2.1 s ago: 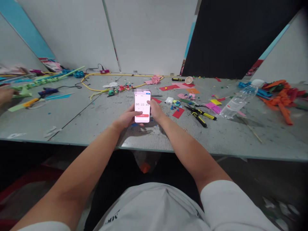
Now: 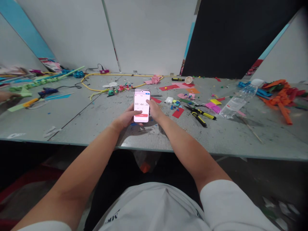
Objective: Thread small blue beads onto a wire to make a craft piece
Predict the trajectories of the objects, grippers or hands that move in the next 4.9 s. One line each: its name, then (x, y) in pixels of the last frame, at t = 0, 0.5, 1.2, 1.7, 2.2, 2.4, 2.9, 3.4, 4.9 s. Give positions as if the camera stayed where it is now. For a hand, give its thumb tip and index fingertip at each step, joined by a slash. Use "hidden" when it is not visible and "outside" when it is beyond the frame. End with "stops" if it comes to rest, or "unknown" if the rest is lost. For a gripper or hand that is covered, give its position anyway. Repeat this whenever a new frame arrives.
smartphone: (141, 107) (139, 103) (128, 99) (128, 106) (130, 109) (131, 109) (128, 110) stops
small clear bag of blue beads: hidden hidden (133, 124) (132, 127) (143, 123) (145, 123) (149, 115) (147, 114) (146, 119)
left hand: (142, 113)/(144, 102) (137, 106)/(140, 99) (118, 94)/(132, 95) (127, 99)/(130, 101) (126, 106)/(121, 103) (128, 106)/(125, 104) (150, 122)/(152, 111) (150, 120)/(150, 111) (153, 120)/(152, 116)
right hand: (146, 100)/(146, 106) (147, 98)/(144, 104) (134, 122)/(140, 120) (135, 121)/(135, 119) (146, 117)/(149, 117) (147, 118)/(149, 116) (153, 107)/(156, 108) (152, 113)/(154, 114) (150, 118)/(149, 118)

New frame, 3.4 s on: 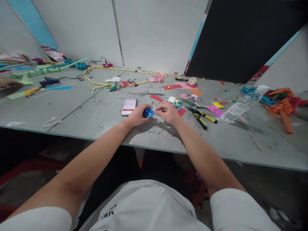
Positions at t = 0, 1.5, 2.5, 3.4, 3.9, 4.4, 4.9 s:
small clear bag of blue beads: (149, 113) (147, 117) hidden (113, 109) stops
left hand: (151, 119)/(151, 110) (154, 119)/(154, 115) (113, 103)/(111, 95) (160, 106)/(161, 111) (160, 108)/(160, 110) (159, 106)/(160, 111) (155, 102)/(156, 106)
right hand: (154, 112)/(155, 113) (152, 116)/(151, 117) (158, 108)/(157, 108) (158, 109)/(156, 108) (158, 107)/(156, 109) (158, 108)/(158, 110) (166, 98)/(166, 103)

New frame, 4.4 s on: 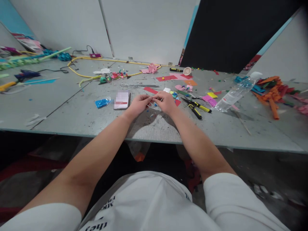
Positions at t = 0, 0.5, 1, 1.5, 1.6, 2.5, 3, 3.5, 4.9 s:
thin craft wire: (153, 99) (154, 95) (151, 98) (148, 109) (149, 109) (151, 102) stops
left hand: (153, 98)/(154, 102) (148, 94)/(149, 98) (150, 97)/(147, 105) (146, 108)/(147, 110) (146, 110)/(147, 112) (151, 103)/(149, 107) (153, 100)/(148, 105) (154, 104)/(152, 105) (152, 100)/(151, 101)
right hand: (152, 99)/(151, 102) (160, 89)/(160, 94) (152, 99)/(156, 103) (152, 117)/(153, 116) (152, 118)/(152, 117) (150, 103)/(154, 102) (151, 102)/(154, 102) (149, 102)/(152, 102) (153, 99)/(155, 100)

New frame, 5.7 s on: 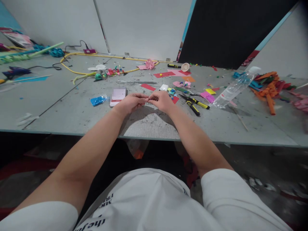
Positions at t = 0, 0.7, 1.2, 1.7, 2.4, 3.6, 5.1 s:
thin craft wire: (148, 99) (149, 100) (147, 95) (147, 98) (146, 96) (148, 96) (144, 92)
left hand: (149, 102)/(148, 99) (145, 100)/(147, 98) (144, 96)/(145, 96) (145, 102)/(147, 97) (148, 94)/(147, 99) (149, 95)/(147, 99) (144, 92)/(143, 94)
right hand: (147, 102)/(148, 103) (178, 92)/(176, 91) (154, 92)/(154, 93) (148, 98)/(147, 98) (145, 101)/(145, 103) (145, 98)/(146, 101) (153, 106)/(152, 107)

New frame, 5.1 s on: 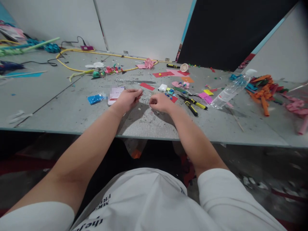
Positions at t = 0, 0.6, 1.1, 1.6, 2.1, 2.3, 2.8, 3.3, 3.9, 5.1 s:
right hand: (152, 106)/(151, 106) (151, 109)/(149, 110) (148, 106)/(150, 111) (147, 114)/(154, 113) (148, 110)/(152, 109) (147, 111)/(152, 109) (149, 112)/(151, 109) (148, 111)/(151, 110) (150, 111)/(152, 109) (153, 114)/(153, 114)

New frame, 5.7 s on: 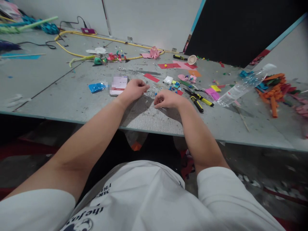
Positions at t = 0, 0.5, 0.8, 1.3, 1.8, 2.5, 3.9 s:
left hand: (149, 87)/(145, 91) (149, 87)/(145, 91) (149, 88)/(145, 91) (149, 88)/(145, 91) (148, 88)/(145, 91) (147, 91)/(147, 93) (153, 92)/(151, 94)
right hand: (155, 107)/(156, 107) (151, 105)/(151, 104) (144, 110)/(148, 108) (145, 105)/(148, 105) (144, 113)/(147, 108) (143, 108)/(149, 106) (152, 92)/(151, 95)

